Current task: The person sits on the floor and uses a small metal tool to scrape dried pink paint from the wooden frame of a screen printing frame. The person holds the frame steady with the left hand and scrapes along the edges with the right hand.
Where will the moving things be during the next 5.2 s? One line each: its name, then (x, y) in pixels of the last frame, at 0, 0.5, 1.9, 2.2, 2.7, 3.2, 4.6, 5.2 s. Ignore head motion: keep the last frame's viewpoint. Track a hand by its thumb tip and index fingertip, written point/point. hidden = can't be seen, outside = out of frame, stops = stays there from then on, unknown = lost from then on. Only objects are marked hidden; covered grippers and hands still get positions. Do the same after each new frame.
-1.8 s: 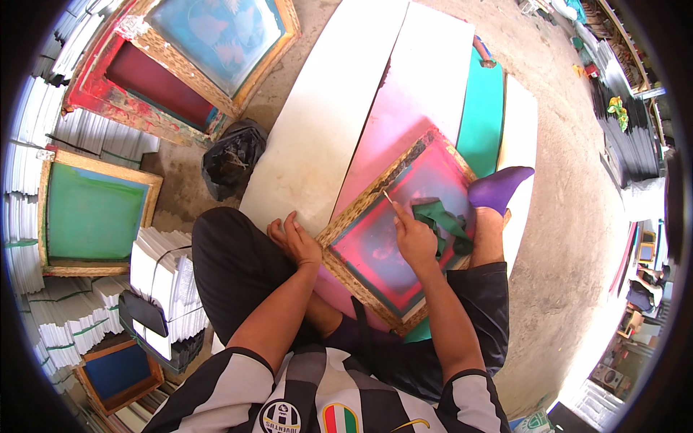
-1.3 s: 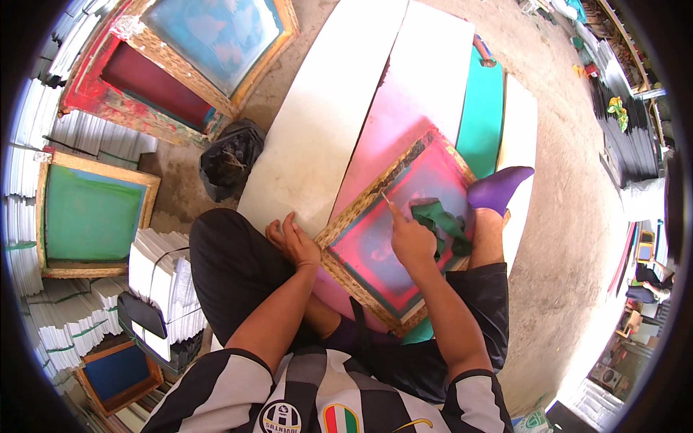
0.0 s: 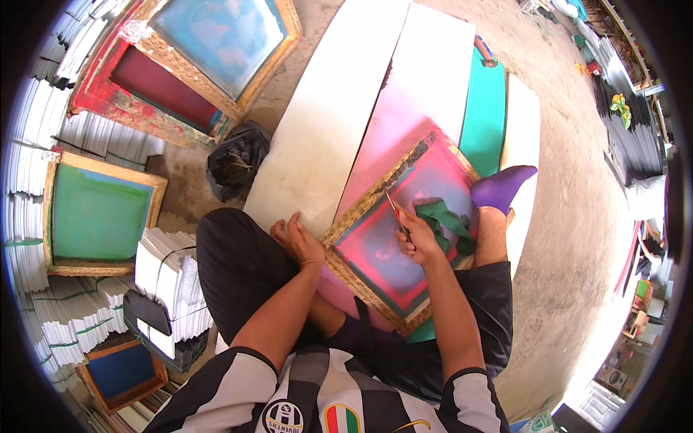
right hand: (400, 216)/(394, 204) (397, 223)/(397, 207) (392, 219)/(394, 202) (395, 219)/(395, 205) (393, 227)/(392, 210) (385, 227)/(388, 211) stops

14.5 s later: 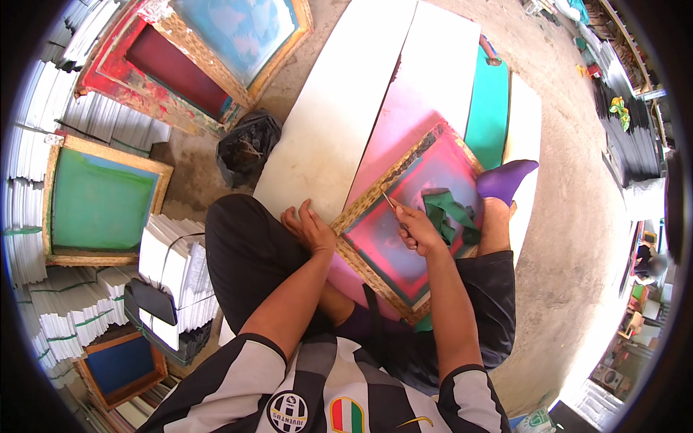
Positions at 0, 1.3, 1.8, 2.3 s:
right hand: (398, 208)/(392, 200) (398, 212)/(399, 196) (391, 229)/(394, 213) (392, 224)/(393, 212)

